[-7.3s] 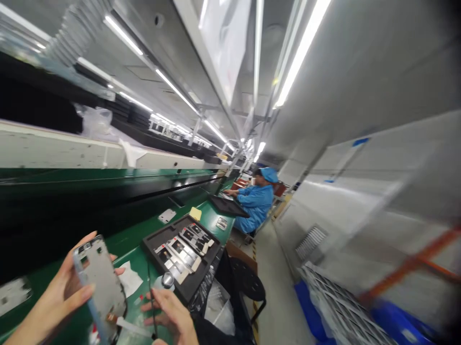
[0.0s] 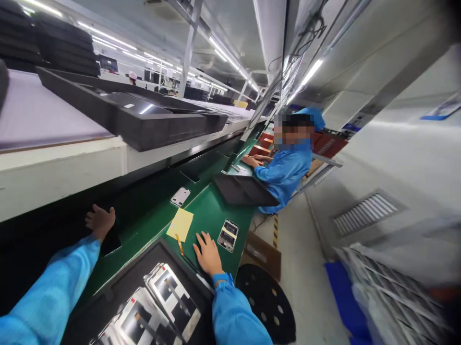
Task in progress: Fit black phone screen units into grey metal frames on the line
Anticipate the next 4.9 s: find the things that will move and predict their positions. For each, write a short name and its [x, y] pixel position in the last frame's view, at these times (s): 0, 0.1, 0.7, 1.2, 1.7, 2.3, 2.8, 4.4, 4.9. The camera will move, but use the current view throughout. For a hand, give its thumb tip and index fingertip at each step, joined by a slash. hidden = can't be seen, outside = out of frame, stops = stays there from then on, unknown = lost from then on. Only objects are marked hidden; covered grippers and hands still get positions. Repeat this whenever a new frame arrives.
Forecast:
grey metal phone frame: [180, 196] [180, 196] [195, 186] [214, 170] [211, 184] [163, 243] outside hidden hidden
left hand: [112, 208]/[97, 204] [136, 201]/[120, 195] [198, 192]/[196, 183] [218, 176]/[216, 163] [217, 185]/[203, 169] [158, 261]/[158, 218] outside/[80, 327] unknown
right hand: [195, 247]/[196, 237] [197, 248]/[197, 236] [197, 247]/[196, 236] [196, 245]/[196, 234] [200, 247]/[196, 235] [202, 232]/[189, 231] outside/[128, 299] outside unknown

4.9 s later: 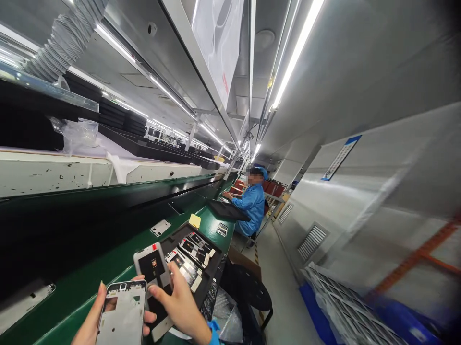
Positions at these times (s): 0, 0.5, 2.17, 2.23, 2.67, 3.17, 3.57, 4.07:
grey metal phone frame: hidden hidden outside outside [72, 336] [63, 328] [63, 335] [49, 338]
black phone screen unit: [156, 287] [134, 281] hidden [172, 307] [122, 344] [104, 330] [101, 321] [88, 314]
right hand: [152, 282]/[155, 269] [145, 264]/[142, 251] unknown

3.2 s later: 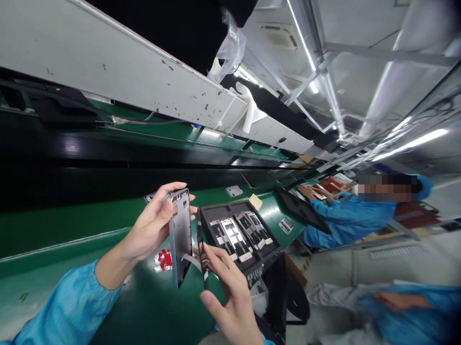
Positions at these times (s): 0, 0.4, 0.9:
black phone screen unit: [202, 253] [193, 243] [184, 233]
left hand: [176, 196]/[182, 187] [188, 206]/[185, 197] [185, 206]/[179, 196]
right hand: [204, 293]/[206, 250] [187, 268]/[196, 230] [176, 259]/[187, 221]

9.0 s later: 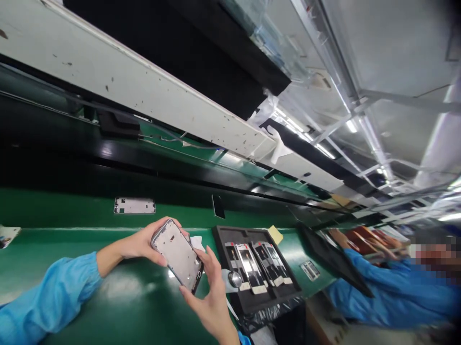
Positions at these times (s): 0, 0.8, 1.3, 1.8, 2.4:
grey metal phone frame: [178, 256] [184, 273] [192, 267] [173, 297] [170, 253]
grey metal phone frame: [135, 205] hidden hidden [121, 242] [121, 242]
right hand: [181, 285]/[205, 250] [177, 300]/[207, 277] [184, 286]/[212, 268] [160, 330]/[191, 291] [266, 268]/[272, 266]

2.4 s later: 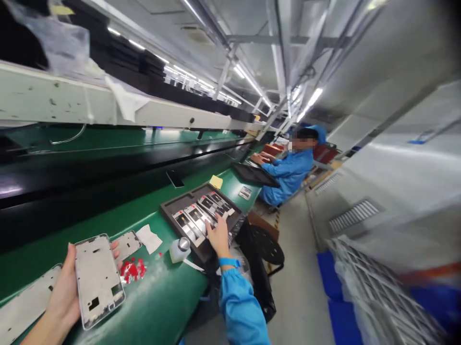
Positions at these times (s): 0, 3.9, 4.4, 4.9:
grey metal phone frame: [98, 280] [26, 303] [7, 308] [70, 313]
black phone screen unit: [205, 220] hidden hidden [120, 254]
left hand: [77, 246]/[109, 241] outside/[69, 247] outside/[71, 263] [69, 248]/[106, 263]

